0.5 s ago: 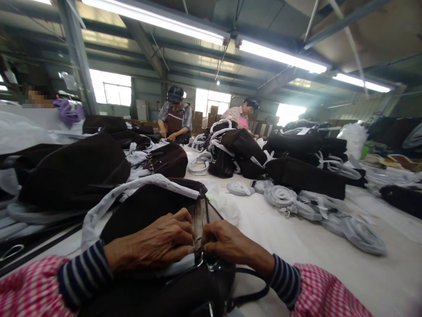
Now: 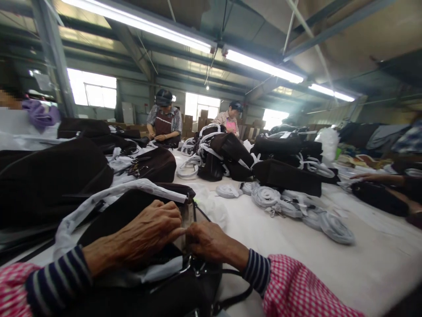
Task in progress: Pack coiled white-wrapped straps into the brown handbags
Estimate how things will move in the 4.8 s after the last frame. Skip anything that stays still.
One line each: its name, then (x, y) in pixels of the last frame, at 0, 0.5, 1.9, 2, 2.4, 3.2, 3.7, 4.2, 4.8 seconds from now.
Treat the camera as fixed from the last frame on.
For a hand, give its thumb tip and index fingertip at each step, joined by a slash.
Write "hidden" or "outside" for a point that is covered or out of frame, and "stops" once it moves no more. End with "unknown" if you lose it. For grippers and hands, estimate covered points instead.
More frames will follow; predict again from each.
dark brown handbag with beige lining: (150, 262) (152, 248) (155, 260) (150, 260) (145, 252) (146, 255) (148, 255) (149, 256) (152, 252)
left hand: (183, 229)/(174, 238) (177, 207)/(189, 206) (181, 210)/(182, 212) (181, 209)/(182, 211) (180, 205)/(176, 209) (183, 206)/(178, 210) stops
right hand: (191, 248)/(190, 246) (185, 233)/(187, 228) (219, 219)/(223, 224) (222, 217)/(224, 221) (228, 232)/(228, 234) (266, 260)/(270, 265) (246, 241)/(246, 243) (250, 245)/(251, 248) (251, 213)/(246, 210)

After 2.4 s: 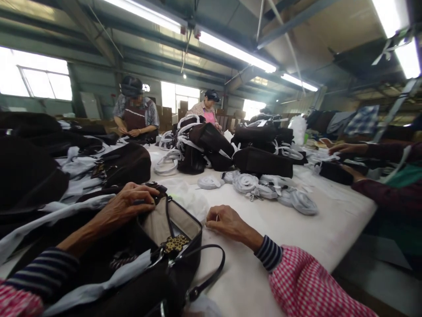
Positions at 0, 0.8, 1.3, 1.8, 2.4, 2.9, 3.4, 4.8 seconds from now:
dark brown handbag with beige lining: (115, 262) (117, 265) (119, 266) (122, 266) (125, 261) (121, 254) (122, 255) (120, 247)
right hand: (210, 224)/(210, 226) (246, 244)/(250, 248) (228, 230)/(228, 232) (232, 233)/(233, 235) (232, 202)/(227, 200) (209, 186)/(211, 182) (206, 188)/(208, 185) (216, 180)/(217, 180)

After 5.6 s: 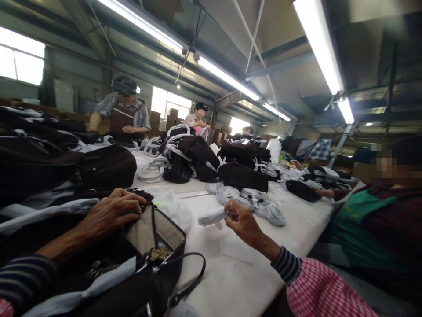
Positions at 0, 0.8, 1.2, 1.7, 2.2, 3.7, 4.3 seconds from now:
coiled white-wrapped strap: (212, 217) (226, 266) (226, 266) (225, 267) (221, 262) stops
right hand: (228, 218)/(226, 214) (240, 235)/(236, 231) (239, 228)/(239, 232) (229, 225)/(227, 224) (208, 207)/(211, 207) (228, 228)/(230, 229) (221, 221)/(219, 221)

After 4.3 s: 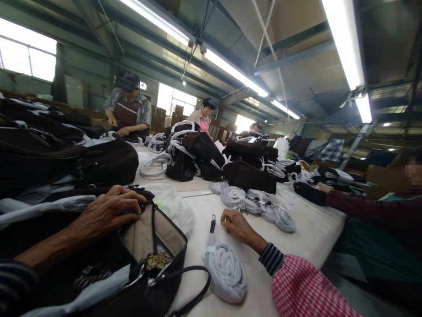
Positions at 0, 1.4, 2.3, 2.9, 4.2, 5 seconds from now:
dark brown handbag with beige lining: (92, 268) (93, 283) (96, 280) (93, 280) stops
coiled white-wrapped strap: (226, 270) (194, 264) (180, 260) (176, 261) (169, 267) (169, 268)
left hand: (137, 212)/(137, 217) (135, 210)/(135, 215) (132, 211)/(133, 216) (133, 212)/(133, 216) (123, 215)/(134, 214) (126, 216)/(139, 215)
right hand: (225, 224)/(223, 224) (158, 215)/(156, 219) (149, 218)/(146, 222) (146, 219)/(142, 222) (142, 220)/(142, 222) (141, 219)/(134, 223)

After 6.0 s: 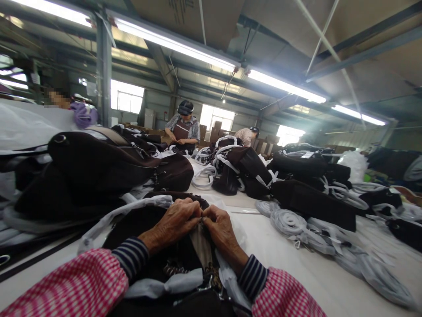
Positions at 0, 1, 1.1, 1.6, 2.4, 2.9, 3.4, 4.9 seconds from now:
coiled white-wrapped strap: (231, 284) (241, 282) (242, 282) (253, 287) (248, 286) (251, 290) (240, 286) (234, 283)
left hand: (197, 218)/(197, 219) (197, 219)/(196, 221) (197, 220)/(196, 222) (195, 220)/(196, 222) (197, 220)/(198, 221) (198, 220)/(197, 221) (203, 220)/(205, 223) (202, 219)/(201, 224)
right hand: (206, 220)/(203, 220) (209, 222)/(208, 228) (213, 223)/(211, 228) (221, 233)/(218, 238) (219, 228)/(217, 231) (226, 205)/(229, 213) (205, 207)/(209, 214) (204, 214)/(206, 224)

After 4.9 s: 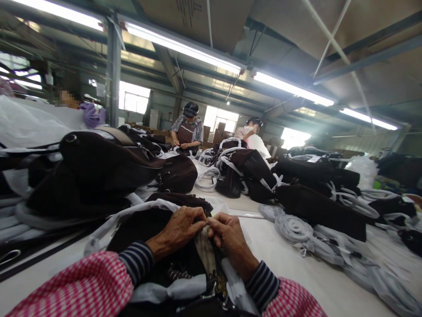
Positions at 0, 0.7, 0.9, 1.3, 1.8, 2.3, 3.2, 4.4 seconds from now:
dark brown handbag with beige lining: (173, 272) (173, 271) (173, 271) (174, 271) (174, 271) (174, 270) (174, 271) (174, 287)
coiled white-wrapped strap: (239, 291) (237, 291) (237, 290) (237, 291) (238, 291) (237, 290) (238, 290) (261, 310)
right hand: (208, 217)/(211, 227) (207, 218)/(212, 230) (209, 217)/(212, 229) (208, 217)/(212, 230) (208, 218)/(211, 231) (206, 217)/(210, 230) (208, 219)/(212, 229) (230, 247)/(231, 246)

